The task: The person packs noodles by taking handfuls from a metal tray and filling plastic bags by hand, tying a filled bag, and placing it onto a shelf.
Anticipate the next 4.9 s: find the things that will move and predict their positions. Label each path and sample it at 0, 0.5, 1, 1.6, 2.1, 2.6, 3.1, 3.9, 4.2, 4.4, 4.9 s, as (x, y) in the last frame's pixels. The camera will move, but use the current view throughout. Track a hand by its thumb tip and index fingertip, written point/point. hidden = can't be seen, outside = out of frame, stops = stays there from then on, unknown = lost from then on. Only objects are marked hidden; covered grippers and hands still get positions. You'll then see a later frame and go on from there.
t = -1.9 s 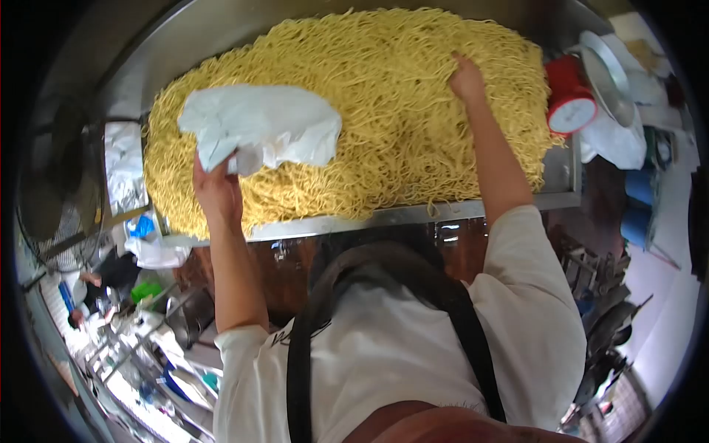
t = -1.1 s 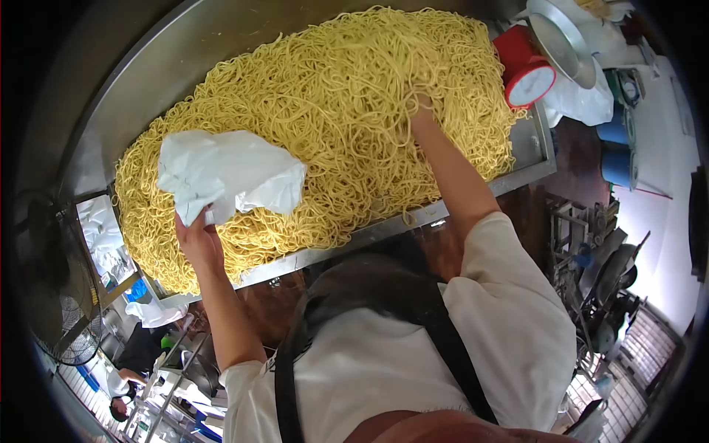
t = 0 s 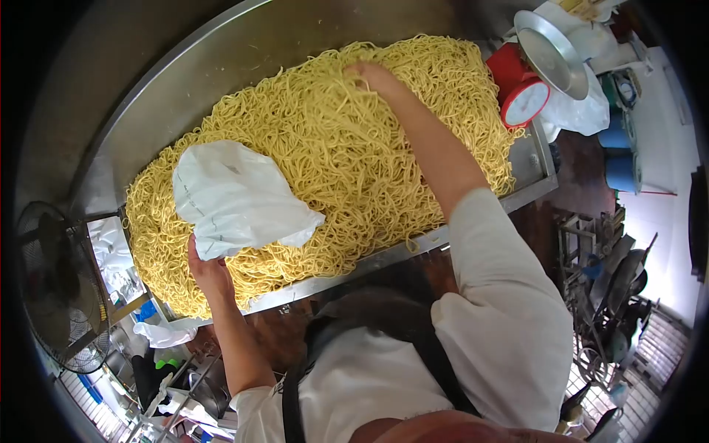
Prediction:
white plastic bag: (238, 199) (242, 191) (241, 198) (269, 226) (276, 232) (265, 239) (255, 244) (240, 249) stops
left hand: (211, 240)/(202, 225) (216, 225)/(203, 208) (215, 234)/(206, 222) (268, 258)/(250, 225) (274, 264)/(261, 232) (255, 273)/(241, 245) (231, 270)/(214, 246) (201, 279)/(189, 265) stops
right hand: (353, 77)/(346, 72) (422, 103)/(418, 86) (417, 140)/(406, 112) (404, 111)/(403, 92) (411, 144)/(418, 111) (416, 146)/(426, 117) (395, 126)/(395, 120) (363, 169)/(368, 165) (352, 150)/(359, 149) (377, 135)/(380, 127) (489, 13)/(489, 15)

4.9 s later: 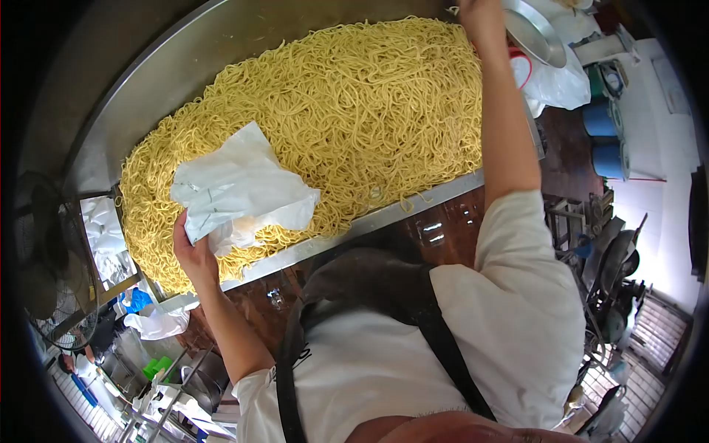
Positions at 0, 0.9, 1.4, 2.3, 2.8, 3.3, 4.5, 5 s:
white plastic bag: (241, 188) (247, 193) (247, 198) (248, 189) (232, 187) (221, 47) (206, 119) (197, 157)
handful of yellow noodles: hidden hidden hidden hidden hidden (354, 58) (203, 110) (219, 144)
left hand: (201, 223)/(190, 208) (202, 219)/(192, 202) (204, 242)/(194, 228) (203, 218)/(192, 204) (165, 187)/(160, 177) (165, 33)/(171, 33) (275, 163)/(265, 152) (199, 167)/(199, 161)
right hand: outside (351, 119)/(346, 82) (403, 73)/(401, 62) outside (361, 91)/(365, 67) (364, 7)/outside (197, 124)/(189, 104) (325, 160)/(300, 148)

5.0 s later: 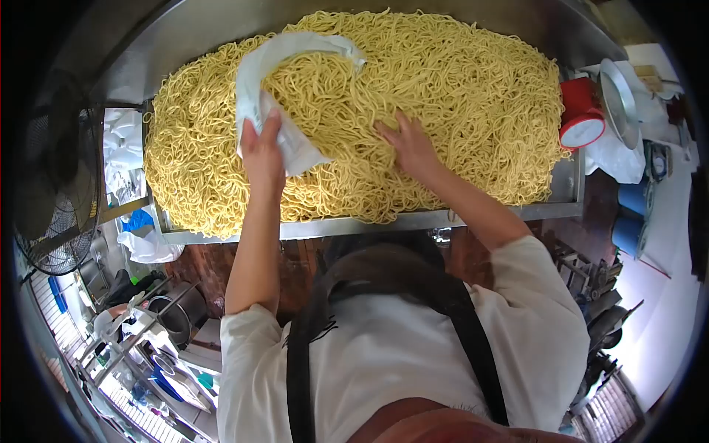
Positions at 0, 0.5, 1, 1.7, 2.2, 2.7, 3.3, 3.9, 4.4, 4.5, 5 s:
white plastic bag: (271, 100) (242, 89) (237, 111) (217, 114) (169, 145) (151, 208) (172, 183) (166, 183) (169, 181) (177, 170) (194, 164)
left hand: (272, 112)/(270, 104) (282, 138)/(264, 106) (241, 124)/(231, 106) (201, 183)/(192, 176) (165, 153)/(178, 147) (108, 144)/(134, 100) (128, 182)/(140, 150) (125, 207)/(128, 177) (140, 209)/(136, 180) (145, 205)/(138, 178) (167, 192)/(158, 168)
right hand: (401, 149)/(381, 127) (228, 51)/(238, 23) (336, 78)/(327, 52) (324, 106)/(301, 82) (168, 132)/(168, 141) (195, 123)/(181, 114) (290, 99)/(275, 79) (312, 113)/(292, 90) (225, 94)/(238, 91) (238, 54)/(245, 63) (555, 15)/(561, 4)

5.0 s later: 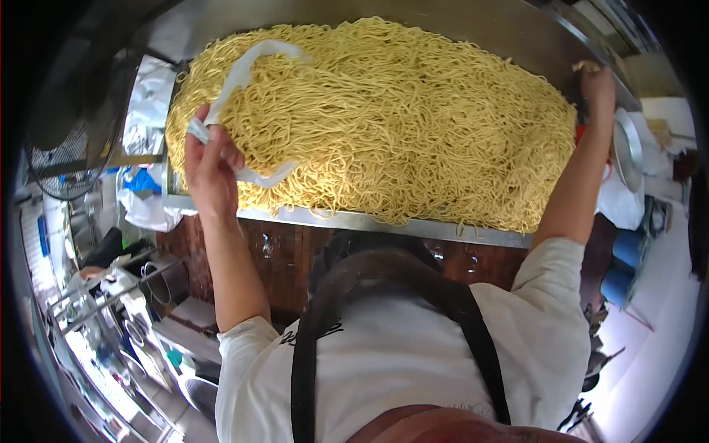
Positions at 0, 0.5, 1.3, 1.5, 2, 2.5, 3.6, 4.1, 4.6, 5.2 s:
white plastic bag: (249, 111) (231, 141) (193, 156) (202, 140) (222, 125) (218, 131) (211, 135) (184, 153) (157, 151) (210, 125)
left hand: (217, 128)/(209, 106) (211, 62)/(229, 51) (179, 108)/(179, 79) (171, 100)/(165, 82) (244, 121)/(243, 106) (213, 135)/(205, 139) (233, 139)/(238, 108) (155, 114)/(163, 104) (128, 81)/(151, 67) (238, 129)/(235, 112)
right hand: (582, 61)/(589, 53) (267, 112)/(248, 93) (214, 132)/(204, 118) (214, 145)/(196, 130) (332, 112)/(318, 97) (477, 75)/(465, 51) (328, 95)/(300, 76) (189, 138)/(180, 122) (179, 111)/(167, 99) (292, 128)/(280, 107)

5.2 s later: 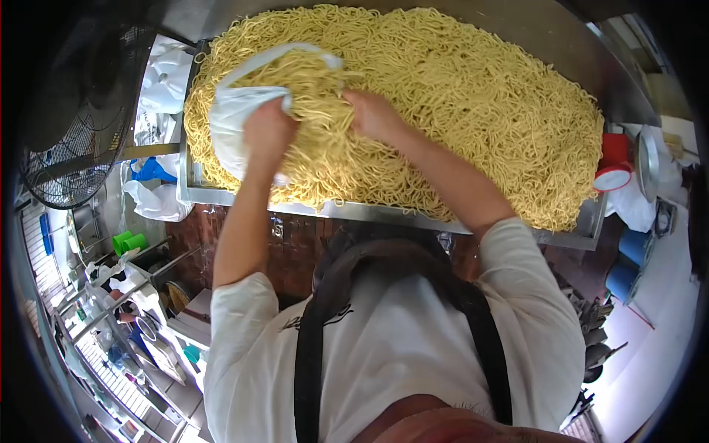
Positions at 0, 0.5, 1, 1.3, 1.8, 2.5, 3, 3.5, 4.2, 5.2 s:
white plastic bag: (255, 111) (245, 114) (240, 120) (243, 120) (250, 117) (256, 121) (248, 123) (247, 118) (253, 113) (253, 110)
left hand: (290, 116)/(286, 97) (257, 118)/(259, 100) (269, 132)/(271, 97) (271, 128)/(274, 90) (270, 125)/(272, 86) (241, 118)/(226, 93) (256, 104)/(251, 90) (247, 112)/(241, 87) (280, 102)/(286, 92) (272, 102)/(272, 92)
right hand: (352, 119)/(339, 95) (535, 81)/(532, 63) (301, 85)/(288, 81) (304, 84)/(297, 79) (415, 37)/(408, 23) (332, 83)/(327, 78) (314, 94)/(314, 78) (354, 71)/(347, 70) (393, 68)/(386, 56) (365, 81)/(361, 77)

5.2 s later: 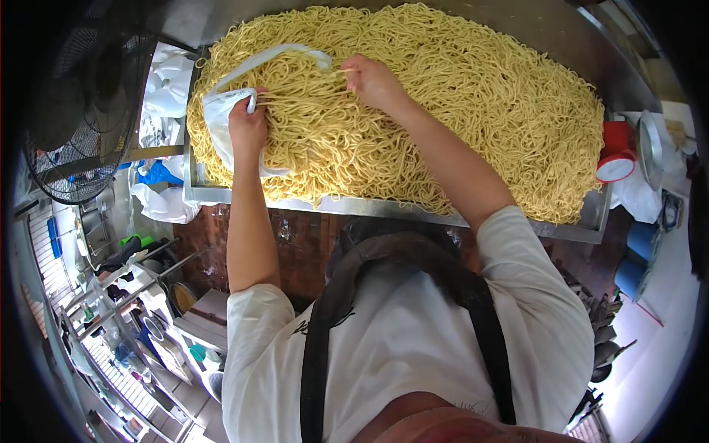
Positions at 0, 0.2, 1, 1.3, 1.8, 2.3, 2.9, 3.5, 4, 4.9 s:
white plastic bag: (246, 109) (242, 111) (272, 118) (238, 141) (241, 125) (260, 112) (268, 109) (271, 109) (275, 117) (254, 129)
left hand: (264, 100)/(263, 91) (239, 116)/(235, 100) (212, 41)/(226, 41) (179, 28)/(210, 2) (281, 110)/(268, 67) (256, 95)/(249, 91) (249, 93)/(249, 71) (337, 100)/(321, 54) (287, 108)/(284, 94) (176, 143)/(189, 122)
right hand: (352, 76)/(348, 72) (454, 48)/(439, 29) (339, 117)/(329, 90) (238, 79)/(219, 63) (344, 100)/(344, 72) (493, 71)/(484, 50) (315, 149)/(322, 98) (334, 91)/(315, 69) (501, 35)/(492, 41) (273, 59)/(275, 47)

